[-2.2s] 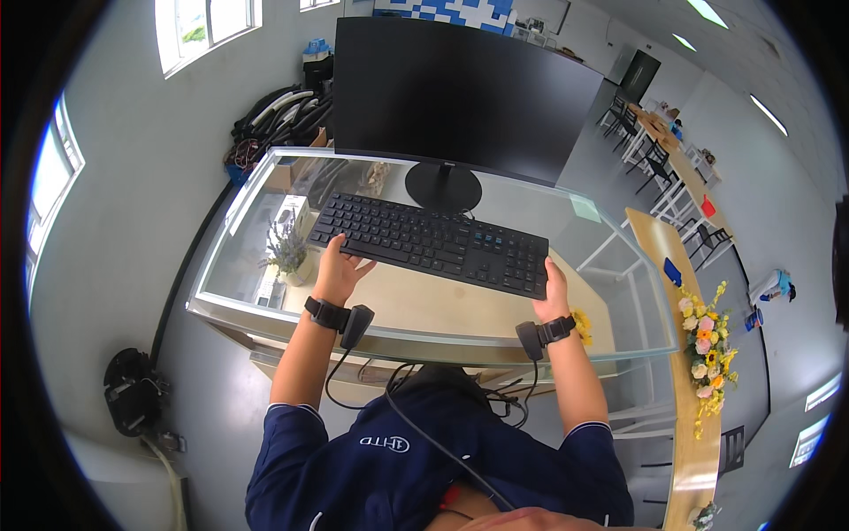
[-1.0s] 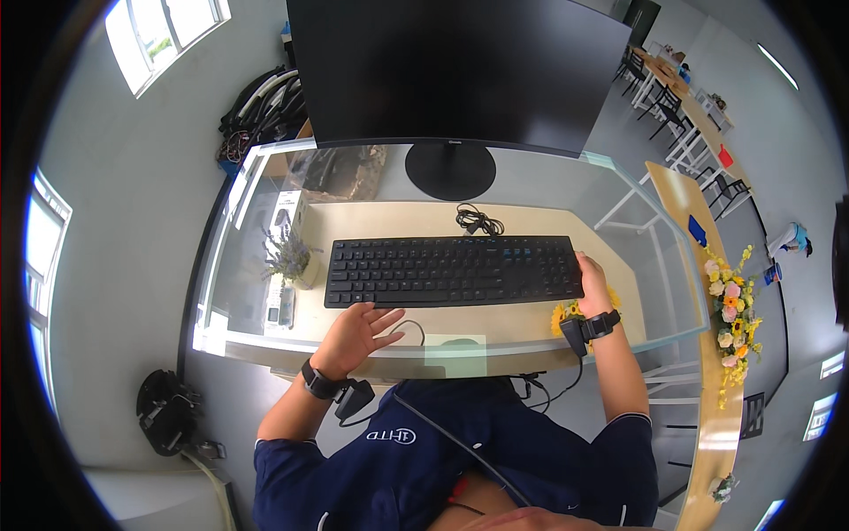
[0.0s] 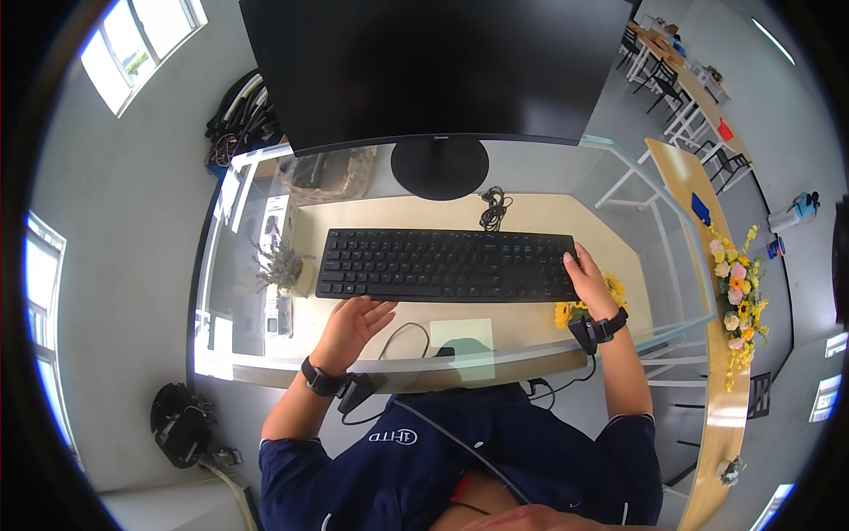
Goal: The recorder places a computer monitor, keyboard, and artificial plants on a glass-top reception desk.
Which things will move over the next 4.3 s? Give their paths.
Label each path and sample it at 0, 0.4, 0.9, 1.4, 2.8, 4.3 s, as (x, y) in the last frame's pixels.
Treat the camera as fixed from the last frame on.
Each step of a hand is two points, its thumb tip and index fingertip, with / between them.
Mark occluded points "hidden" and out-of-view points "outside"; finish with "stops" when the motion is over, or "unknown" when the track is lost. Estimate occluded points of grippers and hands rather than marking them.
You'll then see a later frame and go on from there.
black keyboard: (448, 264) (454, 254) (454, 252) (451, 248) (445, 247) (442, 249)
left hand: (363, 298)/(379, 297) (374, 284)/(399, 284) (378, 284)/(402, 285) (373, 284)/(394, 294) (372, 294)/(386, 294) (243, 426)/(239, 418)
right hand: (567, 254)/(572, 245) (574, 240)/(575, 233) (574, 242)/(575, 230) (565, 243)/(569, 225) (566, 242)/(567, 226) (595, 230)/(587, 221)

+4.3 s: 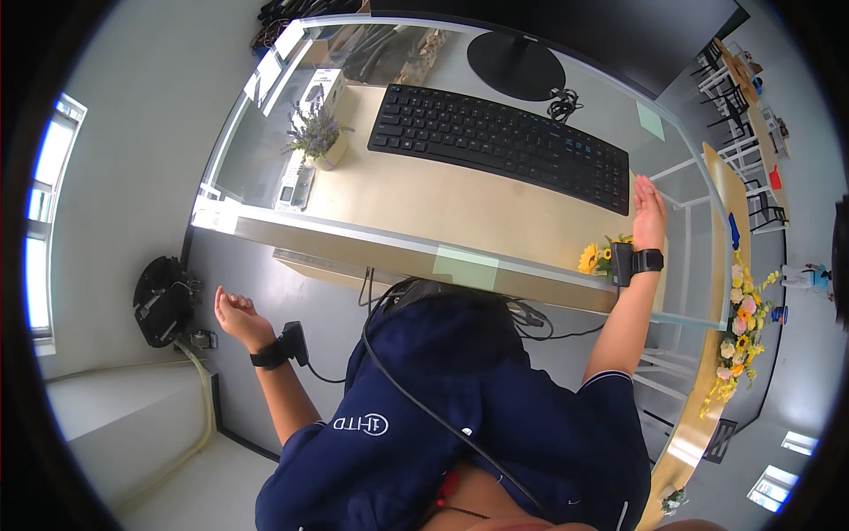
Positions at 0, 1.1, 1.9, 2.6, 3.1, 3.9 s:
lavender plant in white pot: (320, 137) (312, 138) (319, 142) (309, 206) (315, 284) (155, 287)
left hand: (225, 294)/(223, 285) (314, 173)/(321, 178) (315, 168)/(321, 177) (308, 229)/(313, 239) (322, 295)/(327, 303) (160, 325)/(174, 324)
right hand: (649, 187)/(643, 176) (622, 276)/(621, 270) (619, 281)/(619, 278) (609, 272)/(611, 267) (601, 271)/(602, 264) (598, 268)/(597, 261)

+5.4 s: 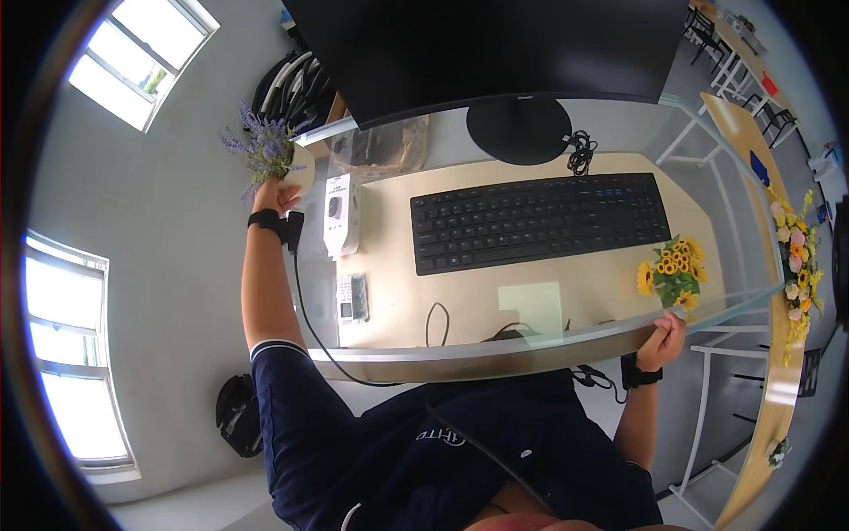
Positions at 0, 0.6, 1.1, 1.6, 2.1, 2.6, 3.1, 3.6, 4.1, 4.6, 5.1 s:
sunflowers in white pot: (673, 272) (673, 272) (673, 272) (673, 272) (673, 272) (673, 272) (673, 272) (672, 276) (673, 273) (634, 268) (526, 293)
left hand: (276, 175)/(286, 177) (276, 174)/(285, 178) (314, 224)/(322, 223) (484, 389)/(493, 386) (560, 389)/(562, 383) (595, 309)/(595, 306) (630, 289)/(632, 284) (650, 287)/(640, 290) (656, 282)/(650, 290) (615, 273)/(613, 277) (527, 316)/(531, 318)
right hand: (669, 322)/(668, 312) (669, 321)/(669, 311) (668, 316)/(666, 308) (661, 315)/(660, 308) (741, 296)/(741, 290) (736, 279)/(737, 275) stops

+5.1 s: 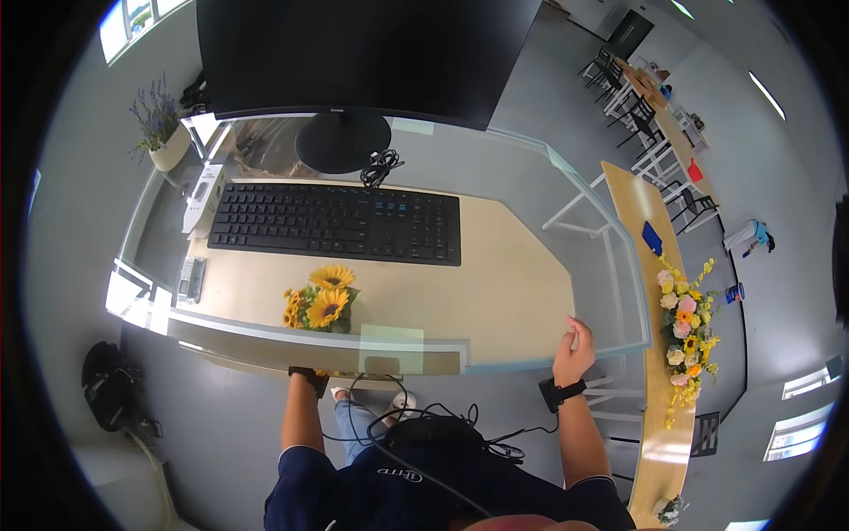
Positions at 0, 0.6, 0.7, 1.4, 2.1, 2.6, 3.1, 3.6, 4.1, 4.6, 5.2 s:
sunflowers in white pot: (322, 303) (237, 429) (230, 431) (560, 200) (523, 140) (538, 149) stops
left hand: (330, 331)/(337, 335) (218, 423)/(230, 418) (210, 423)/(221, 417) (495, 155)/(513, 178) (513, 120)/(517, 131) (519, 131)/(509, 140) (539, 195)/(527, 201) (443, 504)/(445, 503) (290, 448)/(301, 456) (290, 445)/(296, 457) (277, 458)/(283, 463)
right hand: (575, 329)/(573, 319) (572, 325)/(573, 318) (572, 325)/(573, 319) (568, 323)/(572, 319) (564, 328)/(568, 324) (565, 330)/(569, 324) (568, 328)/(571, 322) (576, 325)/(578, 321) (470, 453)/(472, 452) (422, 464)/(425, 460) (412, 481)/(410, 480)

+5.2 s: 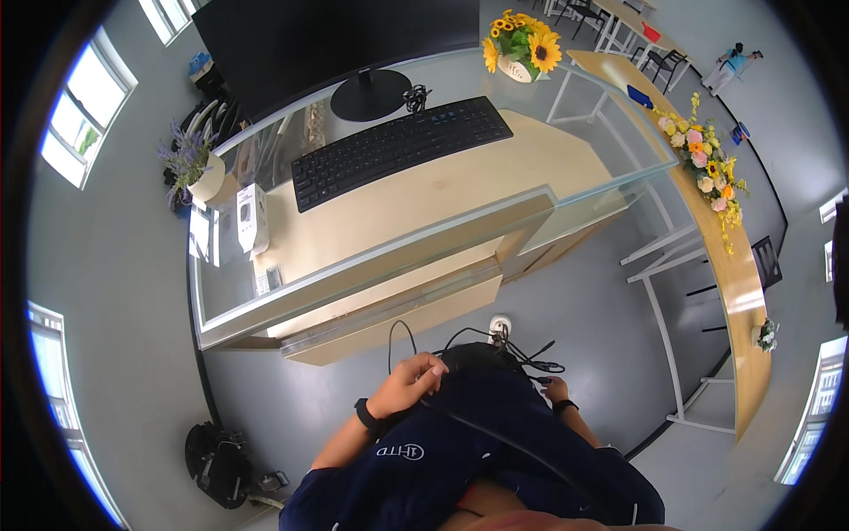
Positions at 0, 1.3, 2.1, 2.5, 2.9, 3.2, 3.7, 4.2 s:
left hand: (441, 368)/(446, 375) (589, 362)/(587, 361) (667, 358)/(658, 360) (695, 280)/(698, 273) (696, 244)/(696, 242) (697, 225)/(696, 222) (701, 198)/(699, 191) (689, 142)/(685, 130)
right hand: (545, 379)/(543, 381) (563, 437)/(560, 437) (584, 440)/(580, 441) (621, 411)/(617, 411) (652, 372)/(649, 372) (673, 361)/(670, 362) (708, 276)/(704, 277) (685, 208)/(682, 208)

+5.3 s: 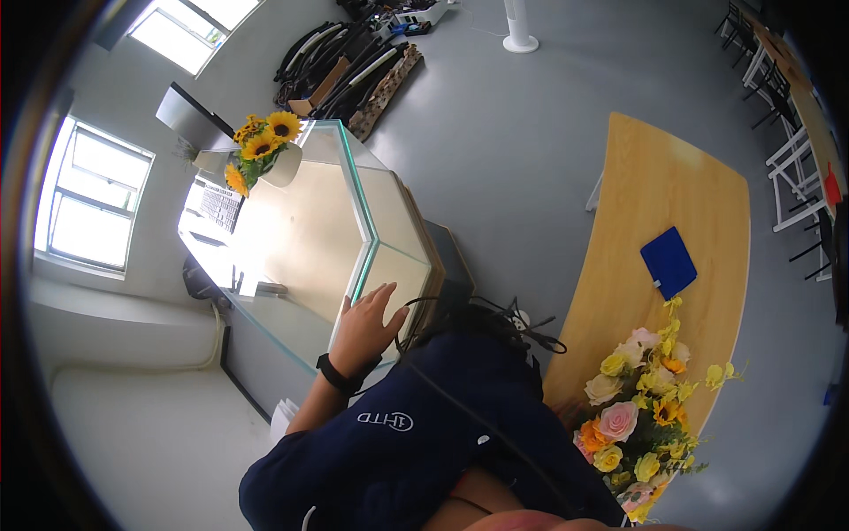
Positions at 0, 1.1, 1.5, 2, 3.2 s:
folded blue cloth: (669, 262) (669, 262) (669, 262) (670, 280) (649, 198)
left hand: (403, 310)/(390, 286) (469, 181)/(478, 166) (431, 150)/(439, 148) (431, 104)/(436, 104) (514, 3)/(519, 6)
right hand: (561, 407)/(575, 401) (582, 371)/(591, 365) (654, 283)/(672, 279) (668, 275)/(682, 289) (641, 201)/(655, 214)

